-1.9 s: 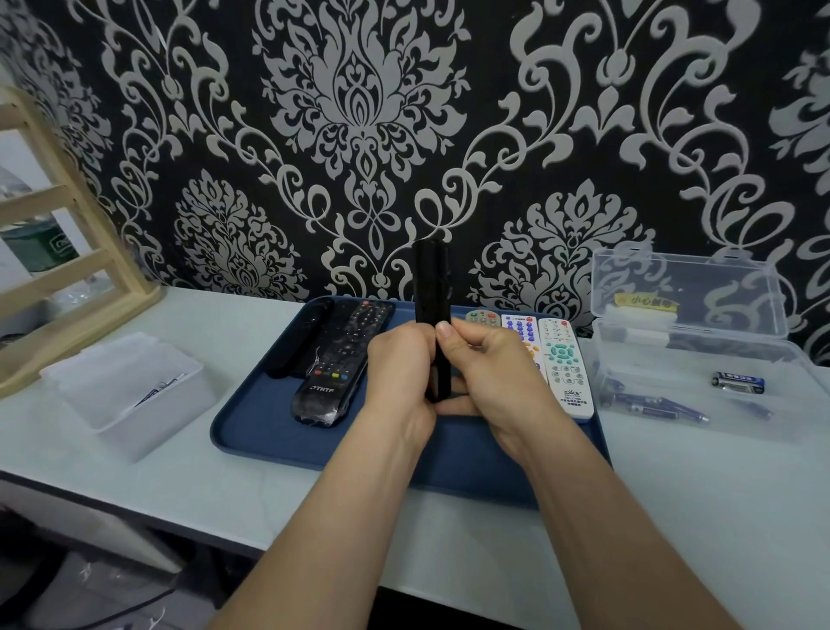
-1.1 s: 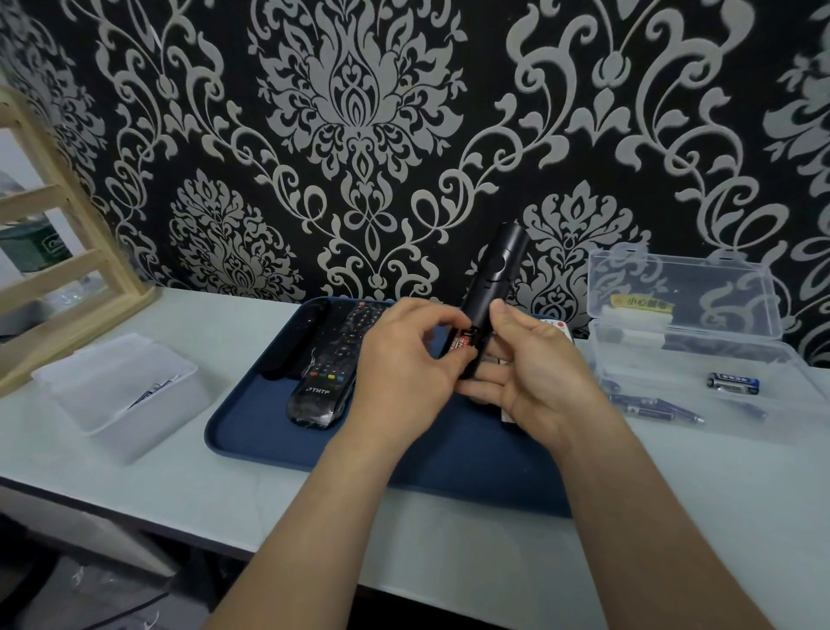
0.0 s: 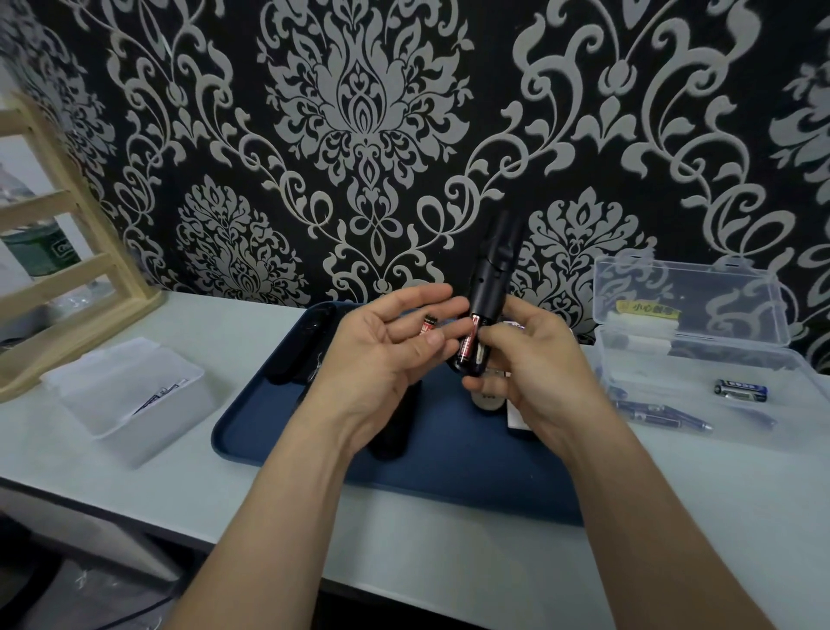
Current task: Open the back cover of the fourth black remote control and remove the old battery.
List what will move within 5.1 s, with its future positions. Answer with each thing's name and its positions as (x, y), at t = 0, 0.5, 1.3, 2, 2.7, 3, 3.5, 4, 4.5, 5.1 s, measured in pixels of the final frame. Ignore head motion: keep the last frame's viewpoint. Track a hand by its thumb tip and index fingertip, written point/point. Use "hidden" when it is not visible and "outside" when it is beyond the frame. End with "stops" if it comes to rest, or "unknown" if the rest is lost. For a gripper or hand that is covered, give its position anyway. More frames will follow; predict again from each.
slim black remote control: (490, 294) (339, 330) (225, 339) (256, 340) (337, 318) (339, 332) (314, 352) (325, 336) (346, 337) (373, 273)
red and black battery: (427, 327) (347, 342) (227, 365) hidden hidden hidden hidden hidden hidden hidden
red and black battery: (468, 340) (348, 361) (252, 377) (270, 380) (345, 359) (363, 358) (361, 349) (360, 339) (367, 358) (390, 324)
left hand: (440, 333)/(450, 293) (304, 347)/(316, 339) (232, 366)/(242, 336) (266, 393)/(280, 362) (328, 360)/(351, 336) (355, 374)/(372, 338) (361, 381)/(374, 368) (374, 352)/(359, 288) (340, 338)/(377, 304) (376, 312)/(389, 307)
right hand: (471, 328)/(454, 303) (351, 343)/(313, 323) (246, 363)/(210, 340) (286, 351)/(236, 337) (359, 334)/(320, 319) (361, 321)/(330, 317) (364, 333)/(344, 327) (371, 295)/(347, 316) (362, 364)/(359, 369) (386, 326)/(366, 315)

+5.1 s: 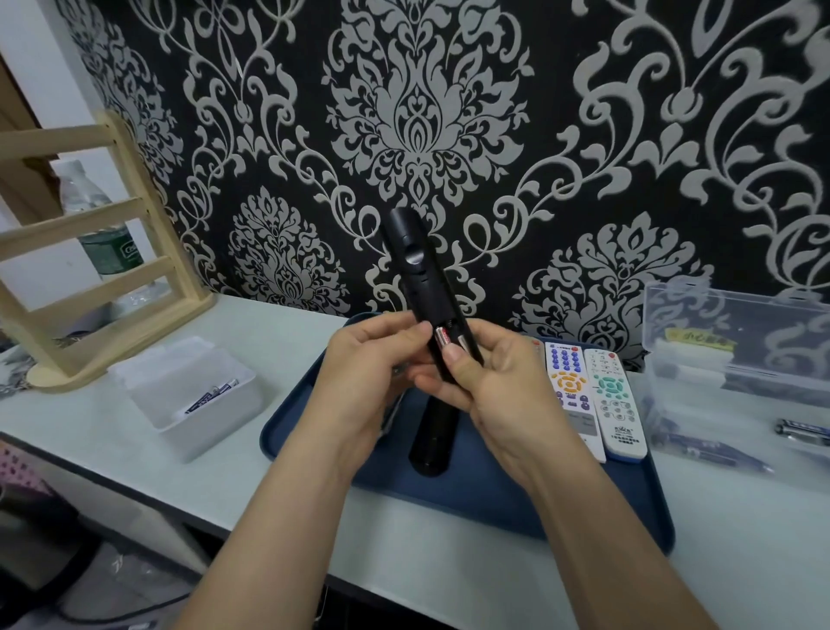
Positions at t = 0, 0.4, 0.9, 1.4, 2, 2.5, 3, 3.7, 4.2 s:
slim black remote control: (429, 291) (452, 290) (460, 289) (489, 292) (477, 306) (483, 307) (507, 315) (492, 320) (484, 322)
red and black battery: (444, 342) (446, 351) (444, 353) (467, 357) (461, 356) (463, 355) hidden hidden (450, 360)
left hand: (430, 329)/(444, 325) (437, 331)/(460, 311) (446, 332)/(464, 312) (466, 327)/(473, 308) (463, 358)/(473, 350) (466, 359)/(476, 346) (474, 370)/(487, 358) (475, 330)/(470, 325) (446, 364)/(458, 349)
right hand: (438, 343)/(421, 331) (440, 339)/(425, 334) (451, 333)/(430, 327) (476, 312)/(441, 308) (462, 335)/(444, 330) (458, 349)/(440, 330) (463, 366)/(455, 331) (484, 322)/(460, 318) (484, 324)/(507, 316)

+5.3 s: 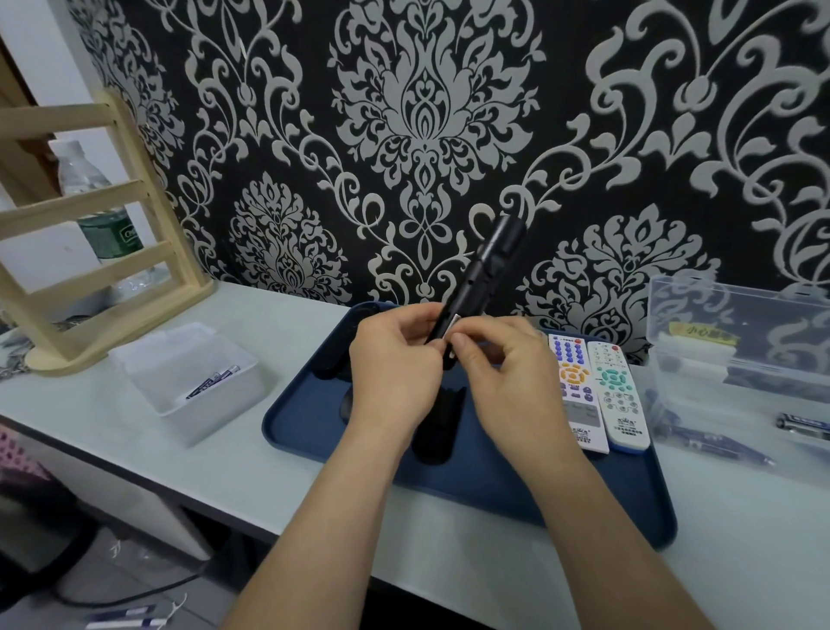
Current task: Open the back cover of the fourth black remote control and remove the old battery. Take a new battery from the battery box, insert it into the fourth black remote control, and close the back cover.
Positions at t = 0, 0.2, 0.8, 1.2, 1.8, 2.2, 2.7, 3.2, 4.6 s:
slim black remote control: (473, 290) (482, 309) (475, 398) (471, 398) (465, 407) (472, 418) (471, 423) (471, 419) (410, 398)
red and black battery: (447, 333) (438, 334) (458, 344) (440, 347) (443, 333) (445, 355) (440, 359) (443, 360) hidden
left hand: (439, 345)/(448, 304) (421, 340)/(450, 306) (460, 332)/(459, 304) (434, 330)/(446, 313) (450, 335)/(466, 298) (452, 366)/(455, 336) (455, 365)/(447, 341) (459, 369)/(448, 331) (201, 348)/(223, 324)
right hand: (455, 336)/(440, 332) (497, 304)/(511, 308) (447, 353)/(433, 354) (430, 350)/(426, 370) (445, 354)/(429, 374) (445, 364)/(431, 386) (442, 370)/(429, 394) (452, 367)/(433, 384) (386, 340)/(373, 346)

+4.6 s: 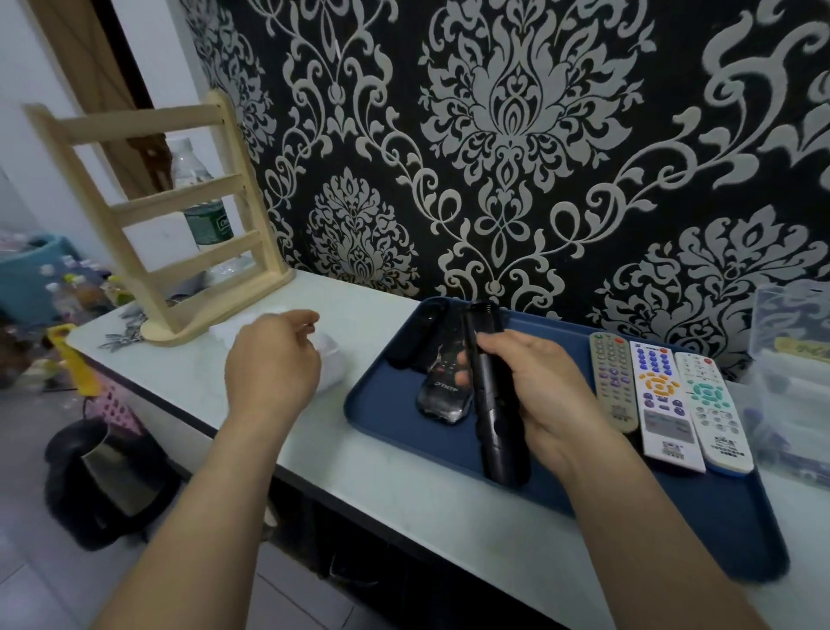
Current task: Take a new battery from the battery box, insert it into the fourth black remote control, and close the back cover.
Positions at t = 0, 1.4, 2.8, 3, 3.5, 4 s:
slim black remote control: (494, 394) outside outside outside outside outside
left hand: (295, 330)/(312, 309) (825, 443)/(808, 457) outside outside outside outside
right hand: (473, 335)/(459, 339) outside outside outside outside outside

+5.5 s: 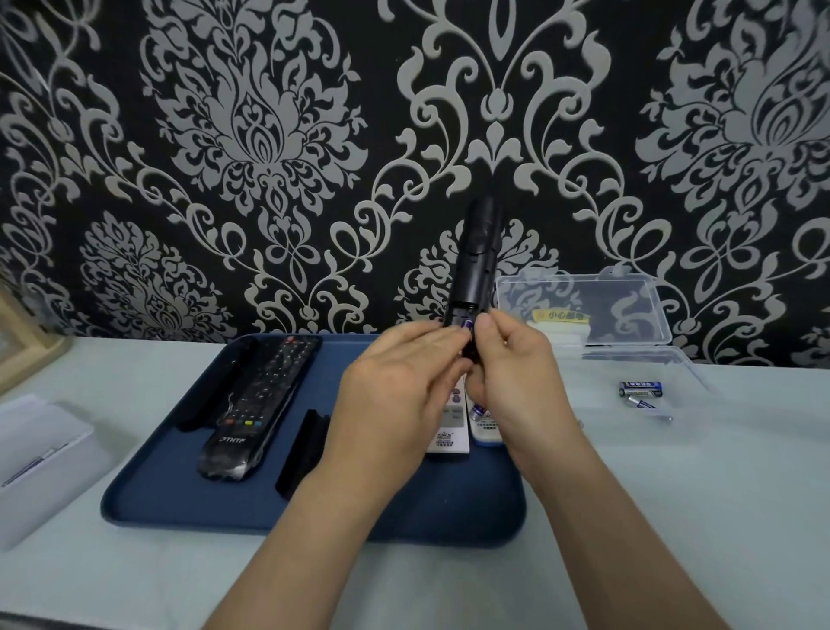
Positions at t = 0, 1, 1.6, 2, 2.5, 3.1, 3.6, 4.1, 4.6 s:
slim black remote control: (472, 279) (486, 279) (512, 257) (438, 279) (435, 285) (451, 291) (386, 321) (416, 322) (379, 330)
black battery cover: (303, 455) (303, 455) (303, 455) (303, 455) (303, 455) (303, 455) (317, 447) (330, 439) (349, 366)
blue-purple battery: (468, 327) (476, 329) (491, 317) (452, 348) (439, 355) (449, 342) (414, 379) (427, 348) (402, 375)
blue-purple battery: (477, 412) (481, 407) (457, 360) (390, 301) (421, 326) (438, 343) (406, 381) (414, 348) (393, 381)
left hand: (465, 354)/(465, 324) (474, 375)/(435, 342) (456, 382)/(474, 335) (411, 316)/(397, 273) (428, 336)/(425, 288) (429, 349)/(441, 319) (406, 363)/(412, 362) (338, 465)/(328, 420) (346, 362)/(364, 337)
right hand: (480, 316)/(454, 343) (477, 302)/(447, 310) (501, 287)/(470, 293) (443, 321)/(423, 318) (440, 328)/(413, 329) (443, 327)/(426, 329) (389, 388)/(384, 370) (404, 345)/(400, 343) (388, 359)/(369, 355)

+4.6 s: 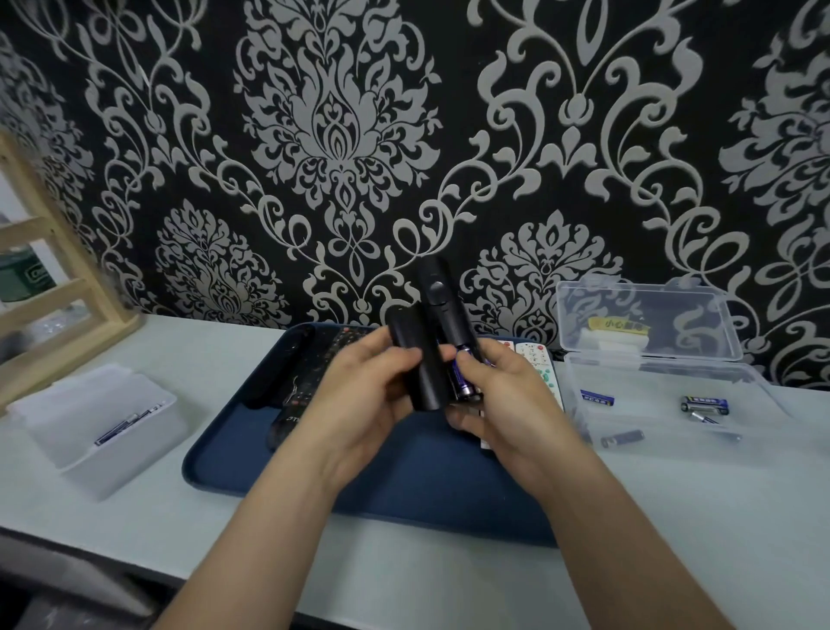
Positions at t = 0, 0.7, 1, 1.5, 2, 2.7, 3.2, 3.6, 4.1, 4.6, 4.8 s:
slim black remote control: (449, 325) (429, 316) (399, 315) (431, 316) (505, 360) (483, 352) (513, 369) (543, 378) (497, 373) (297, 382) (318, 381)
black battery cover: (418, 357) (435, 322) (401, 331) (422, 340) (494, 398) (484, 390) (507, 406) (547, 416) (485, 401) (263, 407) (292, 410)
left hand: (419, 353)/(435, 330) (450, 333)/(435, 288) (415, 325)/(405, 304) (450, 356)/(421, 282) (514, 440)/(506, 331) (521, 434)/(481, 366) (513, 443)/(531, 349) (544, 449)/(546, 378) (518, 402)/(507, 348) (301, 416)/(283, 378) (323, 419)/(314, 361)
right hand: (455, 354)/(437, 348) (446, 329)/(421, 306) (416, 378)/(402, 323) (439, 380)/(400, 339) (500, 340)/(485, 334) (489, 333)/(464, 334) (528, 299)/(490, 322) (547, 292)/(524, 285) (508, 313)/(513, 282) (306, 372)/(327, 327) (317, 372)/(329, 342)

